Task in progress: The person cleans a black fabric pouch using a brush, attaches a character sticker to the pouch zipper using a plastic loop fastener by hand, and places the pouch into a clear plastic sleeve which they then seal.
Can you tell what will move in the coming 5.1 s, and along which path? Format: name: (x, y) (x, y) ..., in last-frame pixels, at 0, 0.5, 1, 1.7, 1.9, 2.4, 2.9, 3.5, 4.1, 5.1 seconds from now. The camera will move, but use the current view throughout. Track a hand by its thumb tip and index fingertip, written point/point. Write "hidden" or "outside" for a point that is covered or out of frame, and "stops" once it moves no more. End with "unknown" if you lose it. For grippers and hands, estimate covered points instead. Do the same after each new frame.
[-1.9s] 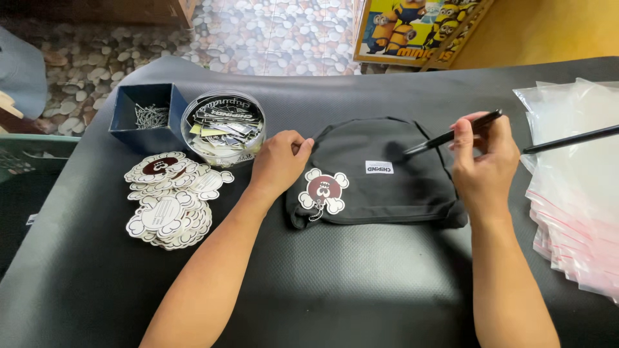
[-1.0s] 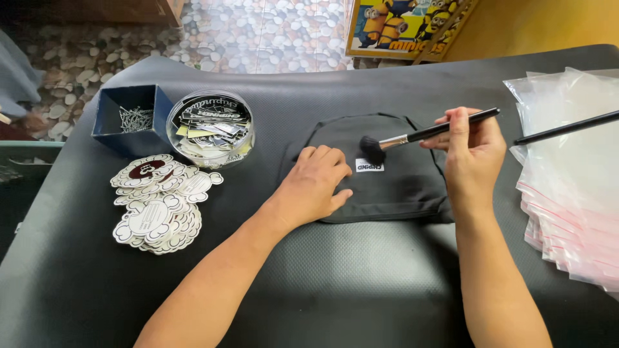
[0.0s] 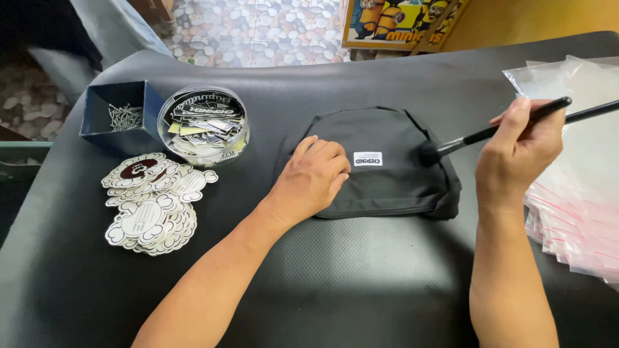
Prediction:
black fabric pouch with skull tag: (371, 166) (373, 168) (365, 167) (370, 171) (371, 171) (372, 169) (377, 163) (363, 166) (357, 169) (357, 171)
black makeup brush: (488, 132) (436, 143) (418, 116) (423, 149) (467, 140) (478, 123) (548, 107) (568, 87) (389, 162) (428, 106)
left hand: (345, 173)/(343, 174) (314, 156)/(302, 142) (306, 140)/(297, 137) (338, 167)/(314, 142) (359, 223)/(354, 180) (340, 197)/(343, 212) (341, 180)/(346, 191) (320, 160)/(321, 160) (322, 167)/(321, 147) (317, 149)/(319, 148)
right hand: (513, 103)/(508, 113) (467, 111)/(457, 127) (433, 125)/(424, 127) (465, 109)/(456, 121) (501, 105)/(488, 119) (524, 97)/(509, 109) outside/(588, 110) outside/(595, 99) (426, 133)/(414, 138) (438, 116)/(429, 110)

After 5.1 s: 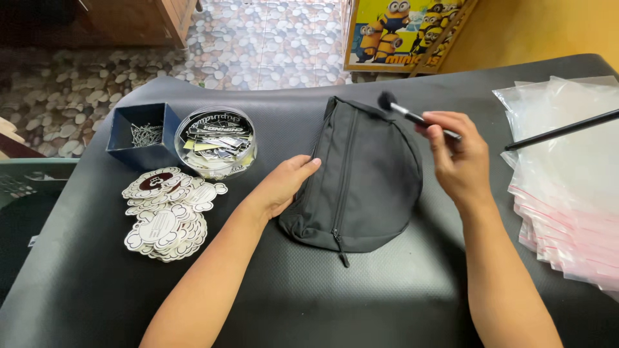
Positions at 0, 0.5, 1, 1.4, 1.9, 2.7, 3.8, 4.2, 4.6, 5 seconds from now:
black fabric pouch with skull tag: (357, 181) (356, 176) (356, 177) (357, 177) (342, 140) (366, 185) (362, 184) stops
black makeup brush: (419, 120) (383, 206) (437, 138) (467, 140) (473, 167) (495, 161) (442, 137) (438, 174) (435, 171) (420, 171)
left hand: (319, 160)/(321, 160) (320, 171)/(316, 157) (320, 171)/(326, 162) (323, 174)/(322, 158) (321, 144)/(332, 117) (301, 195)/(293, 181) (287, 184)/(279, 171) (285, 177)/(281, 163) (309, 193)/(296, 178) (324, 235)/(315, 179)
right hand: (429, 129)/(420, 123) (406, 177)/(396, 192) (438, 143)/(430, 142) (463, 148)/(460, 137) (464, 184)/(461, 172) (504, 172)/(502, 160) (441, 116)/(449, 128) (442, 151)/(453, 173) (448, 151)/(446, 166) (430, 168)/(426, 174)

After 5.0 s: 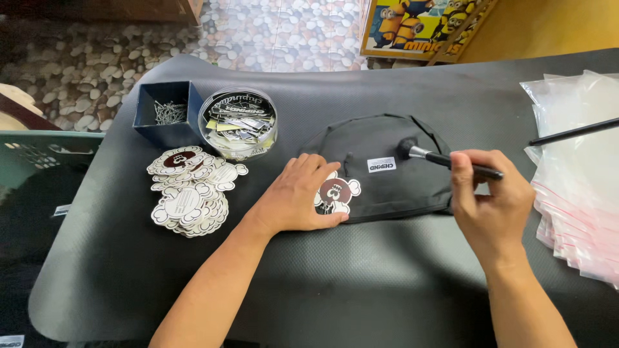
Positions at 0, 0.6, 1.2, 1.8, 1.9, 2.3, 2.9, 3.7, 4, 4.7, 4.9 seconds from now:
black fabric pouch with skull tag: (381, 171) (380, 171) (383, 169) (390, 179) (390, 180) (382, 182) (390, 180) stops
black makeup brush: (448, 161) (406, 196) (518, 201) (523, 182) (502, 176) (398, 119) (521, 158) (479, 214) (421, 224) (534, 242) (539, 244)
left hand: (344, 220)/(338, 165) (340, 204)/(325, 143) (339, 222)/(319, 152) (309, 166)/(304, 160) (301, 163)/(297, 165) (303, 154)/(297, 164) (322, 178)/(302, 165) (320, 181)/(303, 166) (321, 183)/(303, 165) (324, 222)/(336, 192) (326, 235)/(337, 206)
right hand: (459, 159)/(453, 165) (439, 174)/(432, 185) (480, 166)/(494, 176) (540, 151)/(533, 162) (523, 153)/(505, 158) (400, 137)/(394, 130) (522, 168)/(512, 167) (499, 222)/(495, 218) (455, 228)/(446, 223) (485, 235)/(477, 206) (475, 232)/(466, 199)

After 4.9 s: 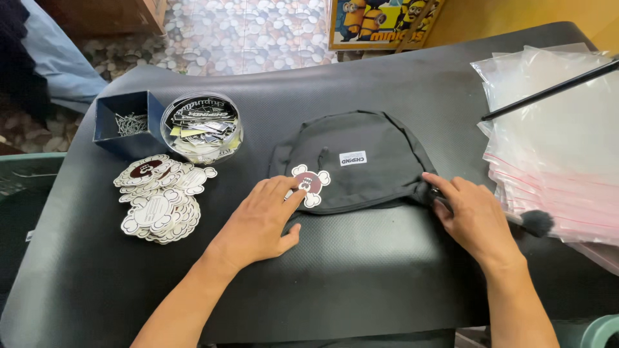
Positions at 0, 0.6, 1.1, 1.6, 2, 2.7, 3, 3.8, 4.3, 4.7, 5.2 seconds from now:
black fabric pouch with skull tag: (355, 165) (402, 147) (363, 196) (361, 195) (361, 193) (358, 195) (360, 193) (358, 189) (358, 194) (350, 188) (358, 192)
black makeup brush: (493, 210) (527, 111) (417, 109) (379, 169) (389, 129) (393, 176) (432, 130) (387, 225) (438, 159) (368, 180) (381, 172)
left hand: (296, 225)/(303, 196) (316, 203)/(315, 193) (311, 207)/(281, 217) (309, 211)/(301, 206) (310, 205)/(299, 207) (307, 198)/(299, 208) (304, 205)/(300, 204) (316, 252)/(304, 259) (312, 256)/(313, 258) (329, 251)/(330, 258) (322, 259)/(306, 261)
right hand: (439, 206)/(427, 176) (475, 93)/(478, 78) (428, 91)/(420, 107) (407, 142)/(392, 152) (409, 139)/(401, 133) (423, 165)/(407, 170) (432, 138)/(424, 138) (413, 187)/(403, 205) (451, 139)/(448, 150) (376, 176)/(376, 182) (406, 162)/(400, 165)

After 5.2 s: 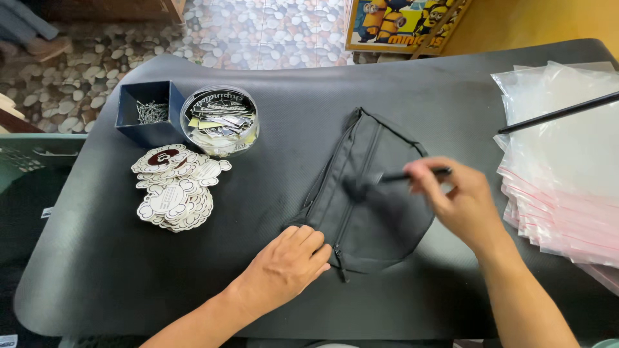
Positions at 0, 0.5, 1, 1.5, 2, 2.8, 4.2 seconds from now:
black fabric pouch with skull tag: (369, 195) (371, 195) (370, 195) (370, 195) (366, 193) (340, 168) (361, 179)
black makeup brush: (397, 178) (423, 142) (496, 132) (488, 170) stops
left hand: (329, 258)/(314, 260) (316, 258)/(306, 249) (314, 243)/(303, 222) (318, 215)/(300, 208) (323, 204)/(307, 194) (352, 238)/(344, 237) (296, 174)/(294, 162)
right hand: (421, 169)/(414, 172) (446, 141)/(440, 138) (494, 151)/(492, 143) (474, 196)/(483, 186) (419, 175)/(427, 155) (409, 155)/(396, 156) (435, 192)/(440, 178)

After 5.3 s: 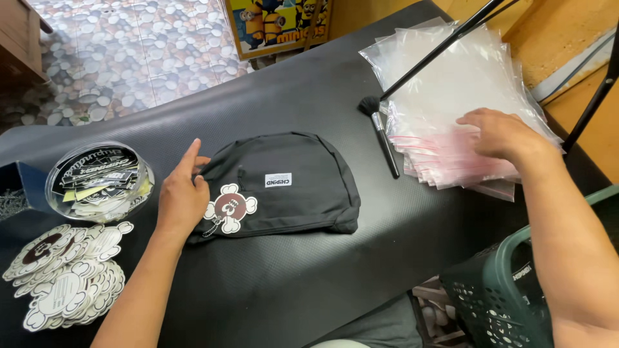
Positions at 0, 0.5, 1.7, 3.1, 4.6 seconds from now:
black fabric pouch with skull tag: (279, 186) (311, 195) (283, 252) stops
clear plastic sleeve: (453, 97) (460, 99) (350, 213) (278, 101) (265, 118)
left hand: (197, 180)/(199, 142) (243, 148)/(257, 122) (326, 126)/(328, 145) (244, 153)/(240, 150) (259, 169)/(244, 158)
right hand: (478, 137)/(457, 124) (471, 138)/(469, 136) (322, 291)/(311, 287) (340, 162)/(357, 148) (266, 117)/(259, 98)

